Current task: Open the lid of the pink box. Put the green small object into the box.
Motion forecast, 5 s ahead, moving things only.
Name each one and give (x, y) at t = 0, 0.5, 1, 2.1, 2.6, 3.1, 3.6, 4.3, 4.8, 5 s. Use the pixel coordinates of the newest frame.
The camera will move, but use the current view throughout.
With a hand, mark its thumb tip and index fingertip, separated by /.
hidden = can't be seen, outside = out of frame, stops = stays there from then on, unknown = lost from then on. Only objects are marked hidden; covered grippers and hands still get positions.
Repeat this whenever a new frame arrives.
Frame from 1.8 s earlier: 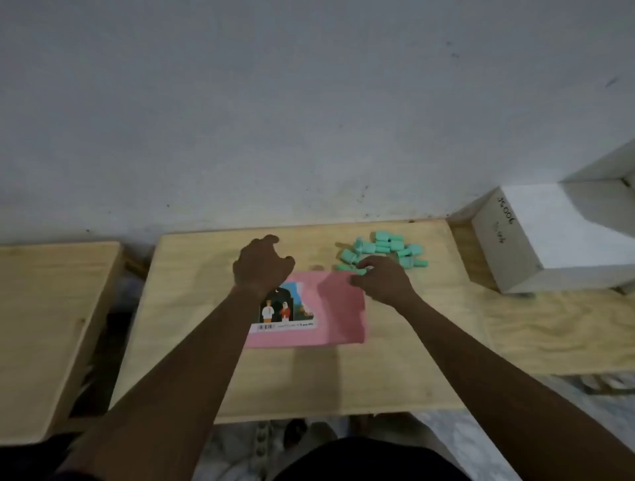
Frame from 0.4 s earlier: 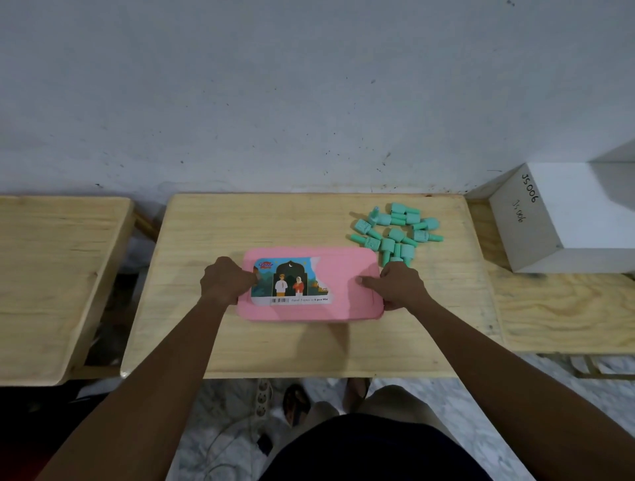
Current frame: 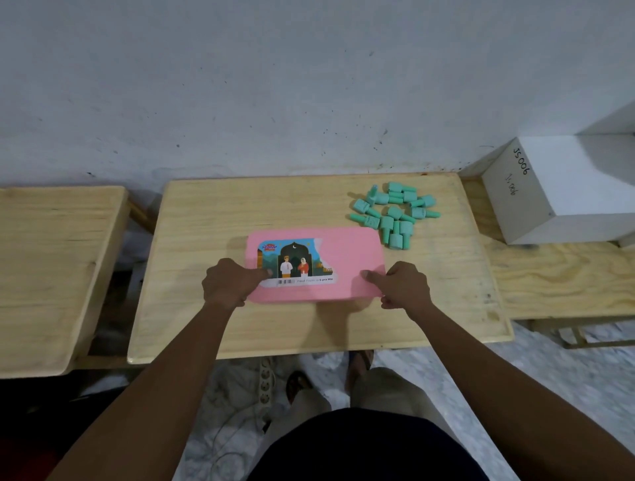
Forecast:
pink lid with picture sticker: (315, 264) (315, 265) (315, 264) (313, 263) (309, 248) (304, 203) (284, 196) stops
left hand: (274, 270)/(248, 283) (272, 278)/(253, 283) (271, 276)/(253, 283) (265, 271)/(253, 282) (255, 247)/(252, 254) (242, 203)/(240, 211) (244, 196)/(232, 205) (310, 224)/(309, 219) (332, 225)/(331, 223) (332, 228)/(331, 226)
right hand: (363, 271)/(383, 284) (361, 274)/(378, 283) (363, 272)/(382, 278) (358, 261)/(377, 272) (364, 244)/(376, 257) (369, 203)/(371, 209) (329, 204)/(342, 209) (368, 222)/(365, 223) (382, 215)/(380, 215) (377, 195)/(380, 190)

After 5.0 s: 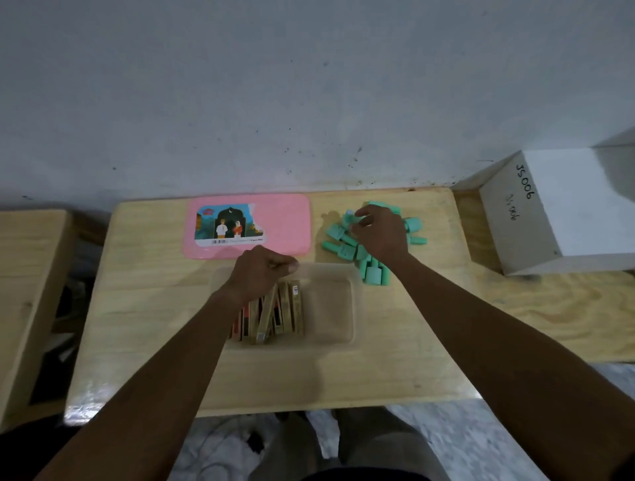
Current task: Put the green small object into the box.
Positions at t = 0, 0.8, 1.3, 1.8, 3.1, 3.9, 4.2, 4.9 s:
small green bottle: (338, 233) (338, 233) (353, 239) (343, 227) hidden (330, 278) stops
small green bottle: (348, 219) (350, 217) (381, 232) (381, 232) (342, 281) stops
small green bottle: (341, 250) (341, 250) (341, 250) (341, 250) (341, 250) (341, 250) (341, 250) (336, 238)
left hand: (294, 269)/(295, 263) (319, 252)/(309, 255) (347, 237)/(353, 233) (336, 220)/(343, 204) (336, 278)/(329, 274) (340, 254)/(332, 246) (328, 255)/(330, 244) (329, 230)/(329, 223)
right hand: (350, 225)/(355, 217) (347, 222)/(345, 217) (384, 233)/(388, 227) (397, 222)/(392, 236) (354, 285)/(357, 279) (379, 246)/(376, 240) (403, 249)/(398, 249) (394, 235)/(394, 230)

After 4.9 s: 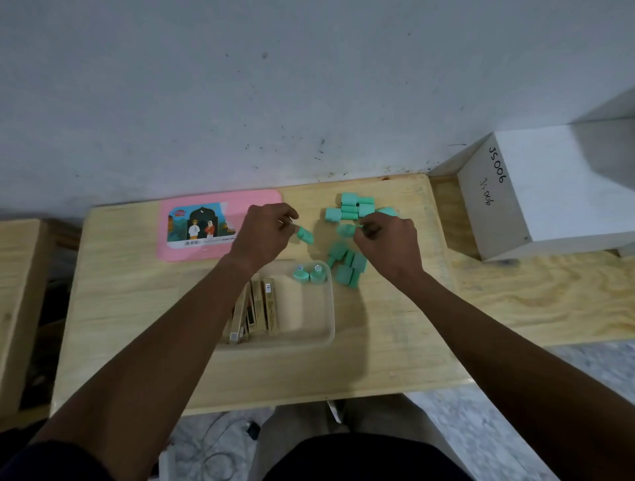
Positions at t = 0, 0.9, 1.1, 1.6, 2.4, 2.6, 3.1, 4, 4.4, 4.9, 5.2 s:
small green bottle: (303, 234) (298, 286) (301, 281) (287, 292) (301, 285) (302, 283) (302, 283) (302, 283) (302, 283) (302, 283) hidden
small green bottle: (349, 229) (314, 282) (314, 283) (314, 287) (315, 286) (316, 286) (319, 283) (319, 283) (319, 283) (319, 283) hidden
small green bottle: (336, 253) (336, 253) (336, 253) (336, 253) (336, 253) (336, 253) (336, 253) (337, 242) (325, 240) (302, 255) (288, 289)
small green bottle: (358, 266) (358, 266) (358, 266) (358, 266) (358, 266) (358, 266) (358, 266) (366, 255) (367, 256) (351, 246) (333, 276)
left hand: (295, 227)/(295, 220) (301, 281)/(295, 273) (300, 285)/(298, 279) (269, 287)/(281, 280) (296, 288)/(302, 284) (297, 287)/(303, 278) (320, 261)/(322, 253) (333, 261)/(320, 251) (316, 241)/(313, 235) (298, 240)/(287, 244) (285, 269)/(267, 282)
right hand: (360, 229)/(361, 223) (316, 285)/(317, 278) (315, 283)/(321, 281) (325, 287)/(331, 282) (324, 282)/(328, 276) (322, 284)/(327, 270) (366, 262)/(366, 252) (366, 266)/(369, 243) (374, 266)/(374, 252) (372, 248)/(369, 252) (346, 278)/(357, 273)

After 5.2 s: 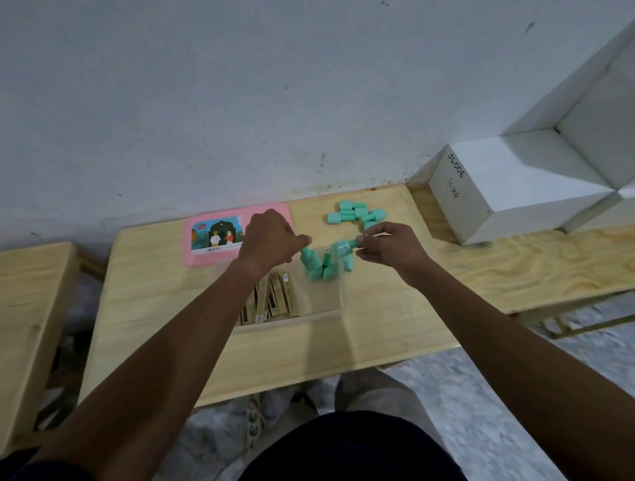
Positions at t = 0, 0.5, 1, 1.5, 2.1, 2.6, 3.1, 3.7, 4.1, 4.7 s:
small green bottle: (310, 258) (314, 276) (315, 267) (317, 276) stops
small green bottle: (344, 247) (328, 273) (328, 274) stops
left hand: (308, 236)/(294, 249) (320, 267)/(299, 273) (321, 270)/(306, 277) (307, 256)/(302, 252) (308, 251)/(313, 249) (310, 249)/(318, 248) (310, 252)/(315, 250) (311, 251)/(318, 250) (316, 240)/(324, 231) (354, 246)/(342, 235)
right hand: (356, 241)/(364, 239) (333, 272)/(331, 265) (339, 276)/(339, 272) (336, 253)/(333, 249) (328, 251)/(323, 250) (326, 250)/(318, 247) (327, 253)/(320, 251) (330, 252)/(322, 248) (358, 251)/(355, 245) (385, 223)/(381, 215)

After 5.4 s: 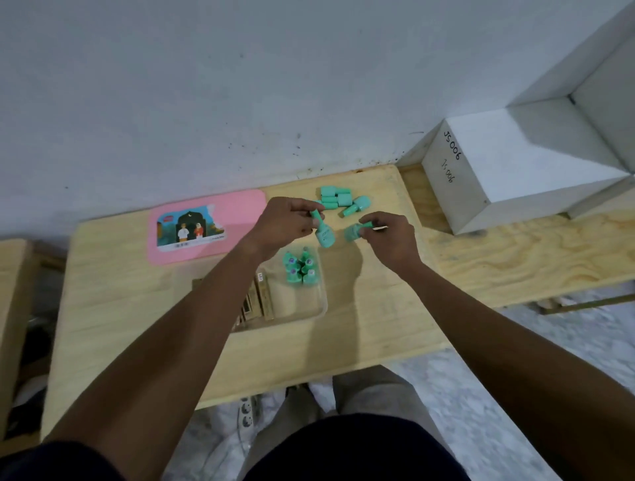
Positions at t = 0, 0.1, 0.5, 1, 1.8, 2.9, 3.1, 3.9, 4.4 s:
small green bottle: (323, 232) (316, 234) (288, 281) (293, 291) (293, 281) (296, 288) stops
small green bottle: (356, 231) (349, 232) (316, 274) (307, 290) (307, 288) stops
small green bottle: (329, 205) (329, 205) (329, 205) (329, 205) (329, 205) (331, 200) (331, 199) (289, 247) (284, 280)
small green bottle: (359, 204) (359, 204) (359, 204) (359, 204) (359, 204) (345, 212) (343, 219) (330, 242) (317, 275)
left hand: (316, 226)/(322, 214) (305, 228)/(314, 214) (280, 274)/(287, 261) (281, 287)/(293, 274) (291, 290)/(295, 273) (328, 206)/(329, 205) (326, 212)/(322, 211) (281, 246)/(285, 235) (273, 278)/(277, 264)
right hand: (361, 229)/(359, 224) (358, 226)/(354, 222) (324, 269)/(327, 261) (314, 286)/(307, 278) (313, 287)/(311, 276) (352, 210)/(349, 205) (355, 220)/(354, 217) (340, 237)/(341, 227) (328, 271)/(321, 261)

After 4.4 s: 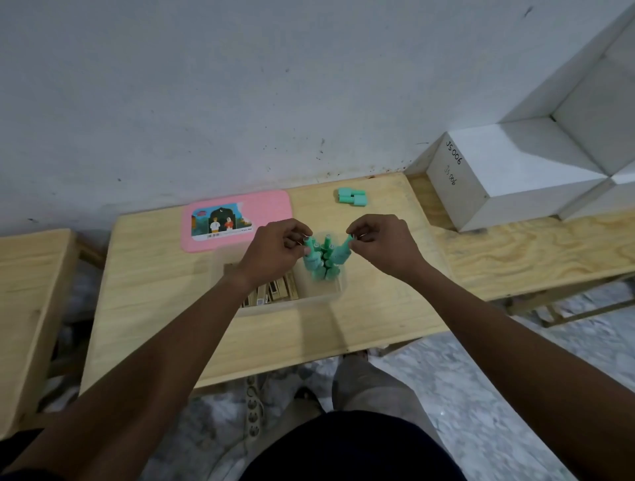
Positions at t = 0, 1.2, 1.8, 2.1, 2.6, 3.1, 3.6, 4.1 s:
small green bottle: (313, 257) (320, 276) (321, 279) (321, 279) (321, 279) (321, 279) (321, 279) hidden
small green bottle: (342, 252) (333, 278) (335, 278) (335, 278) (335, 278) (335, 278) (335, 278) hidden
small green bottle: (348, 192) (348, 192) (348, 192) (348, 193) (345, 200) (350, 200) (330, 201) (322, 234)
small green bottle: (357, 200) (357, 200) (357, 200) (357, 201) (358, 212) (366, 214) (367, 218) (353, 236)
left hand: (306, 251)/(310, 238) (318, 278)/(323, 268) (339, 212)/(340, 206) (342, 186)/(348, 184) (344, 192)/(349, 186) (348, 191)/(352, 189) (329, 196)/(334, 191) (316, 227)/(326, 218)
right hand: (354, 243)/(349, 235) (339, 274)/(332, 266) (355, 211)/(354, 206) (360, 195)/(356, 190) (364, 203)/(366, 200) (371, 209)/(376, 205) (368, 208)/(367, 208) (361, 229)/(361, 224)

